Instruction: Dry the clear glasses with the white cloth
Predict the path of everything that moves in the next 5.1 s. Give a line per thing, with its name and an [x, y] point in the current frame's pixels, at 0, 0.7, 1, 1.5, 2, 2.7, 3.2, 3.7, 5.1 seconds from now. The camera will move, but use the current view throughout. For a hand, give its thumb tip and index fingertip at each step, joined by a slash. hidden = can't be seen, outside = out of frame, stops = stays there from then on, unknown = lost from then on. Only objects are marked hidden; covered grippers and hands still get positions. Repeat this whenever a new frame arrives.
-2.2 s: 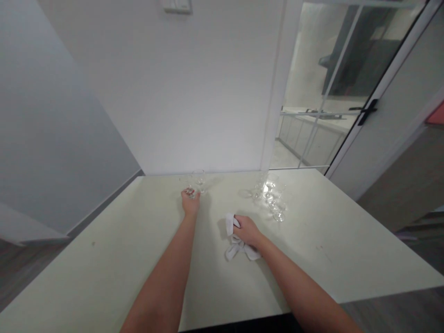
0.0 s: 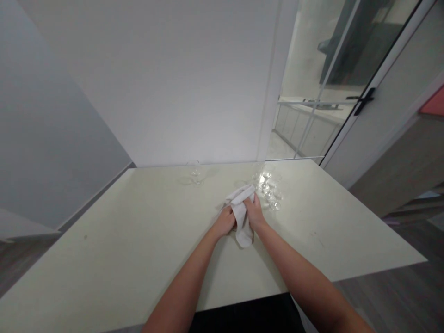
left hand: [243, 207]/[245, 208] [243, 207]/[240, 206] [242, 204]/[242, 217] [244, 206]/[243, 219] [243, 205]/[242, 220] [239, 205]/[238, 208] [244, 210]/[240, 201] [238, 202]/[241, 201] [228, 194]/[242, 208]

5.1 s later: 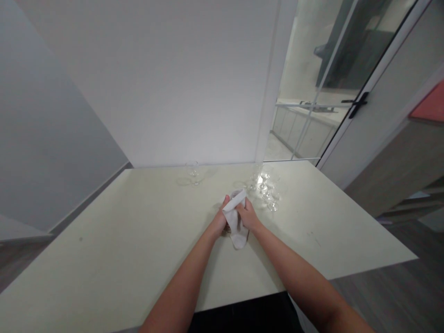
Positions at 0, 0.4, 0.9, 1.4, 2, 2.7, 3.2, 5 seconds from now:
left hand: [227, 195]/[240, 209] [229, 197]/[239, 206] [231, 197]/[240, 208] [235, 201]/[240, 214] [238, 205]/[239, 208] [241, 208]/[243, 216] [231, 198]/[241, 204] [231, 197]/[243, 203]
right hand: [234, 202]/[234, 198] [230, 208]/[231, 197] [239, 202]/[236, 196] [239, 200]/[240, 197] [237, 201]/[241, 192] [239, 204]/[236, 201] stops

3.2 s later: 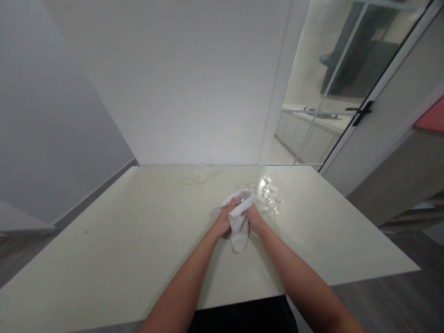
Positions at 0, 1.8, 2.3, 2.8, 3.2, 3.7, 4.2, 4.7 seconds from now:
left hand: [235, 199]/[244, 206] [235, 198]/[245, 205] [233, 197]/[244, 205] [231, 198]/[235, 221] [239, 203]/[241, 214] [242, 205]/[239, 221] [244, 208]/[240, 222] [247, 214]/[248, 214]
right hand: [238, 208]/[236, 200] [237, 206]/[238, 200] [237, 205]/[238, 199] [241, 202]/[237, 202] [244, 199]/[245, 196] [246, 200]/[246, 198] [249, 199]/[248, 198] [245, 201]/[246, 197]

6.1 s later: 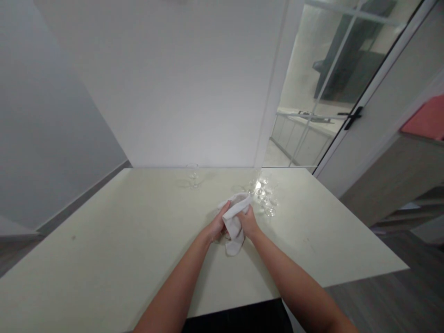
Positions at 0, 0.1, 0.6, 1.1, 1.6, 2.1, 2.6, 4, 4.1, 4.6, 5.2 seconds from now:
white cloth: [234, 223] [233, 223] [232, 226] [232, 227] [237, 217] [231, 231] [231, 236] [230, 231] [231, 230] [234, 227] [237, 224]
clear stemmed glass: [235, 205] [235, 205] [233, 205] [234, 202] [229, 205] [232, 204] [232, 207] [218, 202] stops
left hand: [230, 202]/[238, 219] [230, 202]/[240, 215] [224, 200]/[228, 219] [225, 198]/[239, 210] [234, 205]/[226, 195] [232, 204]/[233, 196] [230, 204]/[234, 199] [220, 198]/[215, 188] [225, 201]/[218, 189] [225, 200]/[215, 193] [222, 197]/[213, 192]
right hand: [234, 211]/[238, 202] [234, 210]/[237, 201] [230, 212]/[233, 205] [228, 214]/[231, 203] [233, 213]/[230, 209] [225, 217]/[222, 211] [225, 222]/[222, 215] [226, 215]/[222, 211] [226, 215]/[223, 210] [232, 206]/[230, 203] [234, 206]/[234, 204]

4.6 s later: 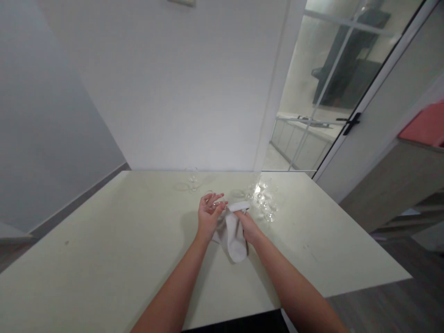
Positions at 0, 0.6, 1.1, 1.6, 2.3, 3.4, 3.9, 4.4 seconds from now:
white cloth: [234, 231] [236, 228] [230, 235] [238, 245] [237, 231] [237, 209] [237, 211] [238, 213]
clear stemmed glass: [219, 206] [218, 206] [226, 208] [230, 212] [227, 211] stops
left hand: [225, 204]/[214, 197] [222, 201]/[213, 195] [228, 204]/[229, 201] [232, 218]/[235, 203] [232, 210]/[231, 197] [232, 212]/[229, 196] [231, 218]/[240, 201] [232, 215]/[238, 199]
right hand: [232, 210]/[229, 206] [233, 210]/[234, 207] [225, 220]/[224, 211] [228, 225]/[227, 223] [238, 208]/[232, 207] [237, 215]/[240, 206] unknown

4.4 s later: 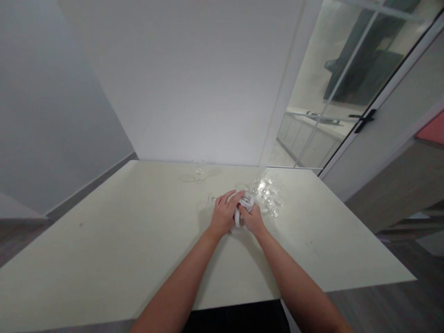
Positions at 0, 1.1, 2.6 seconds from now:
white cloth: [242, 206] hidden [232, 231]
left hand: [237, 208]/[243, 193] [231, 195]/[235, 189] [224, 190]/[231, 196]

